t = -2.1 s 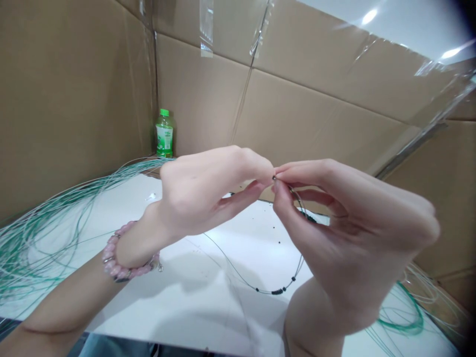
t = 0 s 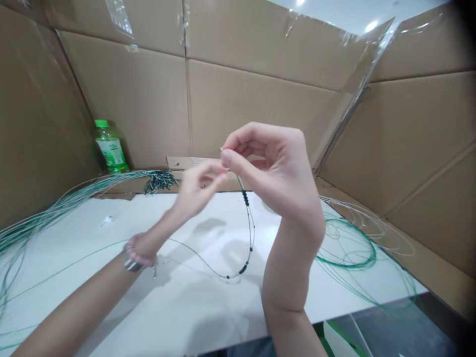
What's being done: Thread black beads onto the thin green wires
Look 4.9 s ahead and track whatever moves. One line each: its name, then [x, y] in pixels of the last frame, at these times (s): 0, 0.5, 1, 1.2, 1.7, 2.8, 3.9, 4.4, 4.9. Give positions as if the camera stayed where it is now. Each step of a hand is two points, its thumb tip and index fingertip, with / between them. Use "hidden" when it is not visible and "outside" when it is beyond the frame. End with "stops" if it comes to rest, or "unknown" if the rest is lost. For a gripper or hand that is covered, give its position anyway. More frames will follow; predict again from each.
green and white wire pair with black beads: [228, 277] [252, 259] [225, 277] [186, 295] [148, 299] [134, 304] hidden hidden [148, 294]
small black bead: hidden hidden hidden [177, 147] [156, 157] [149, 150] [137, 147] [150, 148] [164, 149]
right hand: [228, 154]/[223, 165] [248, 147]/[246, 159] [232, 153]/[234, 163] [208, 156]/[202, 158] [182, 171]/[165, 169] [177, 172]/[151, 170] [167, 169]/[132, 160] [173, 169]/[133, 161] [184, 166]/[161, 161]

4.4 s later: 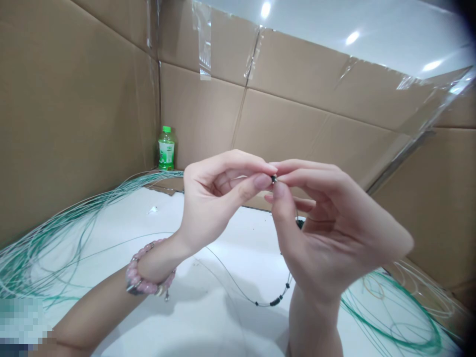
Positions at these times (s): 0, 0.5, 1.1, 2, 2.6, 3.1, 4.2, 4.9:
green and white wire pair with black beads: [257, 303] [257, 299] [259, 302] [255, 305] [250, 304] [249, 308] [255, 292] [281, 295]
small black bead: [273, 178] [270, 176] [271, 179] [266, 170] [268, 175] [272, 181] [276, 202] hidden
left hand: [279, 181]/[278, 177] [271, 179]/[273, 179] [268, 181]/[273, 181] [269, 171]/[273, 172] [270, 174]/[271, 179] [271, 181]/[275, 183] [260, 176]/[259, 179] [265, 176]/[266, 178]
right hand: [272, 193]/[274, 190] [275, 191]/[276, 188] [272, 191]/[270, 189] [272, 186]/[277, 183] [273, 189]/[274, 188] [276, 194]/[272, 194] [276, 201]/[275, 192] [300, 178]/[303, 187]

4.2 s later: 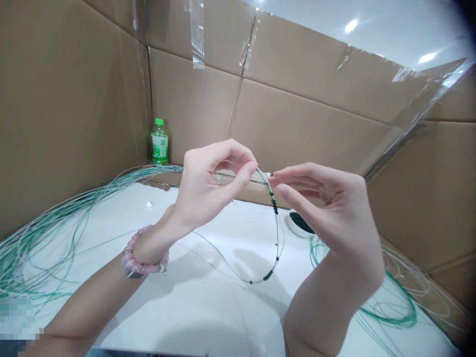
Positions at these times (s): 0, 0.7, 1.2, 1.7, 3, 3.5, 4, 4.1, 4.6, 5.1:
green and white wire pair with black beads: [251, 282] [276, 284] [371, 309] [287, 299] [248, 257] [248, 256] [247, 256] [247, 258] [247, 262] [247, 263]
right hand: [272, 194]/[271, 185] [296, 171]/[298, 180] [373, 176]/[394, 184] [339, 178]/[350, 178] [267, 173]/[266, 168] [265, 174]/[265, 169] [264, 169]/[264, 165] [264, 172]/[263, 166] [263, 178]/[260, 172] [263, 179]/[259, 171]

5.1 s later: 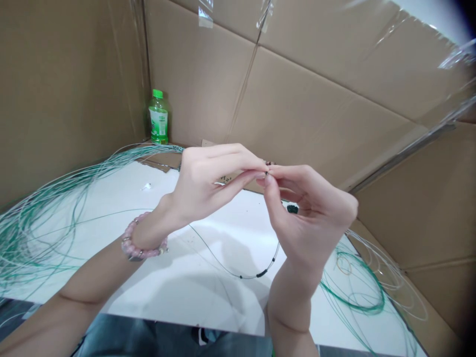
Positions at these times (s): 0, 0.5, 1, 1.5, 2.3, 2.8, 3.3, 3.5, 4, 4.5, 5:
green and white wire pair with black beads: [241, 277] [238, 279] [237, 265] [241, 260] [213, 261] [196, 261] [186, 266] [187, 264] [185, 255] stops
left hand: [258, 174]/[269, 177] [262, 172]/[263, 179] [248, 150]/[246, 157] [256, 160]/[252, 166] [208, 259]/[198, 270] [195, 257]/[178, 264] [179, 255]/[159, 259] [178, 252]/[157, 257] [169, 244]/[150, 250] [169, 245]/[148, 251] [166, 242]/[147, 250]
right hand: [267, 185]/[265, 178] [267, 179]/[266, 178] [268, 190]/[265, 195] [263, 175]/[253, 177] [323, 232]/[316, 230] [203, 272]/[199, 267] [206, 282]/[206, 280] [212, 283]/[214, 277] [225, 276]/[226, 277] [240, 272]/[242, 274] [237, 280]/[240, 258]

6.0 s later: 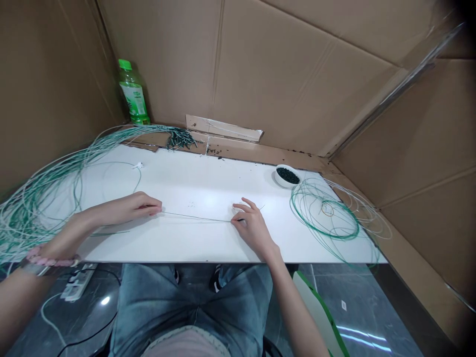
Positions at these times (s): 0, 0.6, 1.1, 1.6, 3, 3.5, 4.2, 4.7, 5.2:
green and white wire pair with black beads: [186, 216] [188, 219] [189, 220] [168, 221] [167, 219] [168, 219] [168, 220] [154, 231] [154, 230]
left hand: [163, 210]/[146, 218] [164, 209]/[148, 218] [167, 208]/[160, 213] [251, 205]/[251, 208] [227, 214]/[218, 217] [228, 215]/[221, 222] [227, 219]/[217, 221] [259, 212]/[254, 220] [254, 209]/[251, 216]
right hand: [233, 220]/[234, 221] [263, 207]/[261, 200] [256, 210]/[256, 208] [258, 207]/[257, 205] [242, 216]/[243, 216] [228, 215]/[230, 216] [256, 216]/[256, 213] [255, 210]/[254, 209] [257, 206]/[256, 202]

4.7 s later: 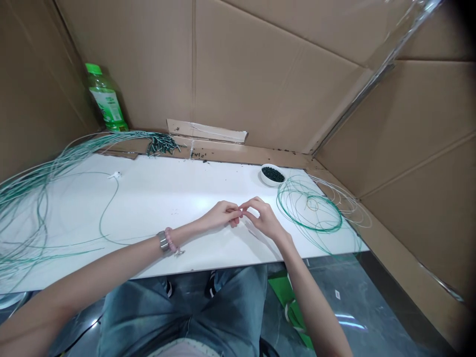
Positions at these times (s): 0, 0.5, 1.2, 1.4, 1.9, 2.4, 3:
green and white wire pair with black beads: [134, 244] [135, 242] [143, 241] stops
left hand: [245, 213]/[242, 221] [241, 211]/[239, 218] [234, 202]/[236, 207] [234, 204]/[236, 208] [234, 202]/[237, 208] [236, 202]/[229, 201] [237, 206]/[229, 202]
right hand: [241, 212]/[240, 210] [243, 207]/[242, 203] [232, 208]/[233, 210] [233, 206]/[235, 208] [232, 204]/[233, 203] [232, 202]/[230, 202] [237, 199]/[234, 199]

